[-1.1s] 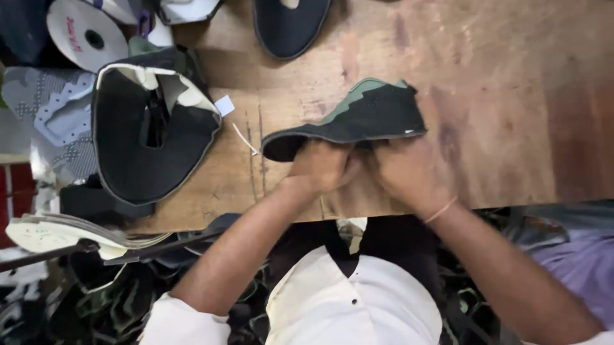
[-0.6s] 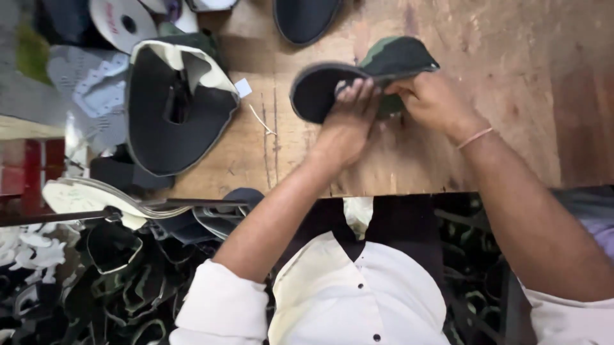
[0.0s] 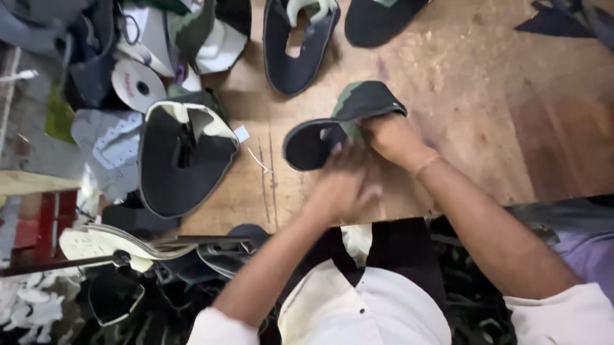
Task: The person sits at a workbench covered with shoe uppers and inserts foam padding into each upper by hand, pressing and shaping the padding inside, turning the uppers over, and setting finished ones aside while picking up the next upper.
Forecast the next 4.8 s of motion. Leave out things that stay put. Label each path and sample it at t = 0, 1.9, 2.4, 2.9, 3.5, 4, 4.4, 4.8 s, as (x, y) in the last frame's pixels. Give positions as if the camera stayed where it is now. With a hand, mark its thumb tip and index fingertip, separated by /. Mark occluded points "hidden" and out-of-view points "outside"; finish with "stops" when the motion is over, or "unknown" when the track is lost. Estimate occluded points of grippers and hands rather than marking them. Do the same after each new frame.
black and green shoe upper with white lining: (185, 153) (185, 153) (185, 153) (240, 91) (438, 130) (437, 120) (437, 116) (427, 119)
right hand: (374, 134)/(364, 127) (378, 226)/(368, 217) (232, 90)/(233, 81) (283, 95)/(279, 72) (431, 184)/(427, 165) (415, 142)/(425, 130) (416, 132)/(425, 129) (414, 133)/(421, 118)

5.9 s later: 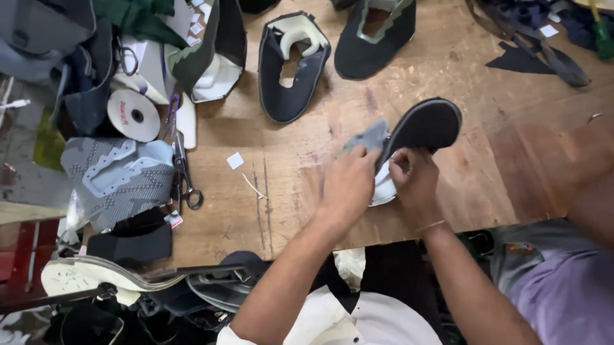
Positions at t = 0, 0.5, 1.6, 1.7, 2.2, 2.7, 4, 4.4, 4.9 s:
black and green shoe upper with white lining: (405, 144) (403, 146) (402, 199) (401, 195) (400, 206) (394, 204) (328, 130) (345, 145) (336, 151)
left hand: (368, 165)/(374, 158) (364, 165)/(372, 156) (349, 170)/(367, 160) (341, 170)/(350, 164) (371, 160)/(361, 144) (372, 143)/(368, 138) (353, 139)/(351, 133) (357, 176)/(360, 169) (352, 192)/(345, 181)
right hand: (391, 161)/(395, 158) (392, 171)/(394, 156) (374, 195)/(369, 177) (373, 203)/(366, 177) (374, 198)/(368, 180) (360, 209)/(353, 181) (348, 192)/(352, 168) (349, 202)/(352, 179) (352, 200)/(357, 181)

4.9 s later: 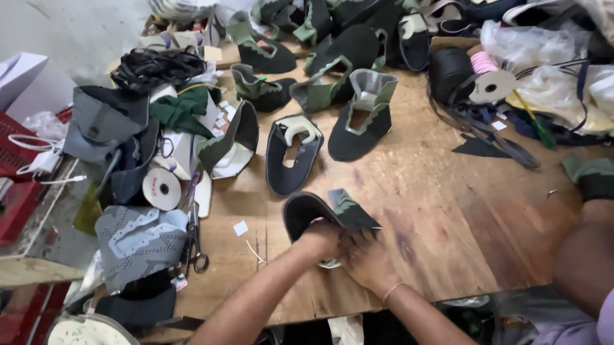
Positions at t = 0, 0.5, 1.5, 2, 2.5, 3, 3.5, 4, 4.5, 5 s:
black and green shoe upper with white lining: (328, 217) (334, 215) (339, 218) (337, 223) (345, 212) (362, 237) (349, 245) (346, 250) (347, 240) (344, 223)
left hand: (342, 252)/(337, 243) (346, 230)/(347, 228) (352, 231)/(350, 231) (341, 245)/(345, 227) (351, 246)/(352, 246) (360, 255)/(361, 227) (365, 264)/(360, 236) (349, 256)/(346, 233) (349, 258)/(351, 225) (368, 248)/(360, 220)
right hand: (340, 257)/(345, 241) (340, 255)/(346, 242) (335, 269)/(345, 241) (342, 256)/(349, 235) (354, 221)/(356, 215) (376, 244)/(382, 225) (344, 261)/(339, 234) (360, 257)/(353, 230) (353, 256)/(350, 239) (379, 237)/(377, 218)

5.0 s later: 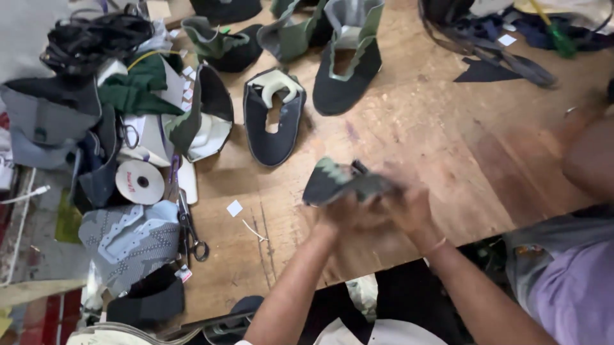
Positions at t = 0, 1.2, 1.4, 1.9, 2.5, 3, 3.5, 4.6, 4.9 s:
black and green shoe upper with white lining: (345, 184) (356, 176) (357, 182) (372, 163) (374, 169) (366, 177) (378, 162) (329, 184) (319, 184)
left hand: (376, 206)/(363, 177) (342, 185)/(342, 181) (340, 183)/(339, 177) (352, 196)/(349, 187) (369, 222)/(364, 190) (376, 227)/(360, 200) (341, 178)/(338, 156) (337, 190)/(338, 174) (323, 185)/(322, 171)
right hand: (386, 195)/(383, 176) (353, 208)/(347, 184) (355, 215)/(346, 191) (361, 190)/(358, 179) (390, 187)/(383, 184) (365, 191)/(356, 182) (356, 229)/(356, 193) (361, 192)/(358, 185) (338, 189)/(341, 183)

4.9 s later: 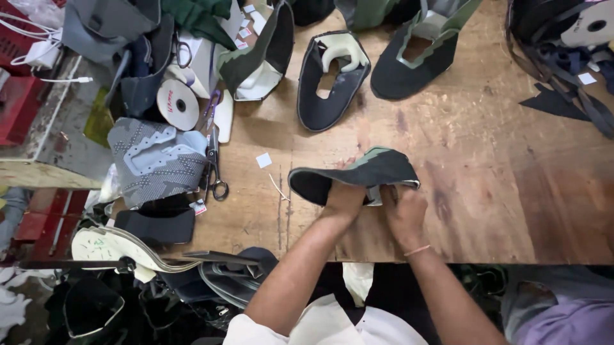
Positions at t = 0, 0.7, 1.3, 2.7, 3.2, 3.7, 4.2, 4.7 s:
black and green shoe upper with white lining: (360, 175) (356, 175) (360, 184) (353, 179) (354, 190) (351, 181) (380, 189) (407, 195)
left hand: (362, 178)/(364, 164) (366, 176)/(369, 158) (363, 187)/(369, 167) (360, 173)/(364, 160) (365, 199)/(360, 182) (358, 199)/(352, 187) (363, 229)/(342, 208) (377, 193)/(392, 167)
right hand: (381, 186)/(385, 181) (383, 187)/(377, 172) (373, 227)/(374, 196) (381, 202)/(378, 195) (373, 212)/(370, 197) (370, 192)/(366, 184) (396, 195)/(394, 182) (390, 238)/(406, 204)

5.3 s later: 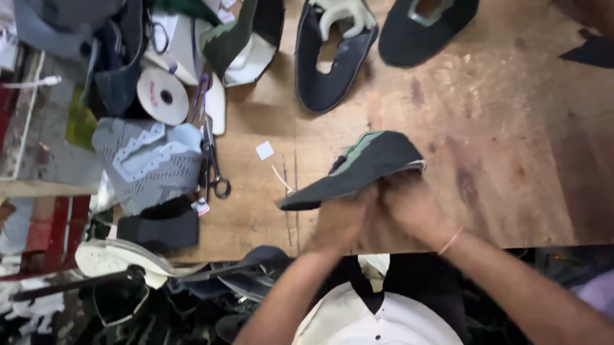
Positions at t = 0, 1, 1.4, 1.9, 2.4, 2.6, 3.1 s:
black and green shoe upper with white lining: (363, 171) (351, 154) (394, 227) (554, 113) outside stops
dark shoe upper with cream foam collar: (332, 53) (332, 53) (332, 53) (332, 53) (332, 53) (332, 53) (277, 53)
left hand: (373, 198)/(370, 186) (353, 180)/(351, 163) (366, 288)/(338, 260) unknown
right hand: (385, 206)/(380, 194) (371, 191)/(380, 185) (393, 232)/(389, 209) unknown

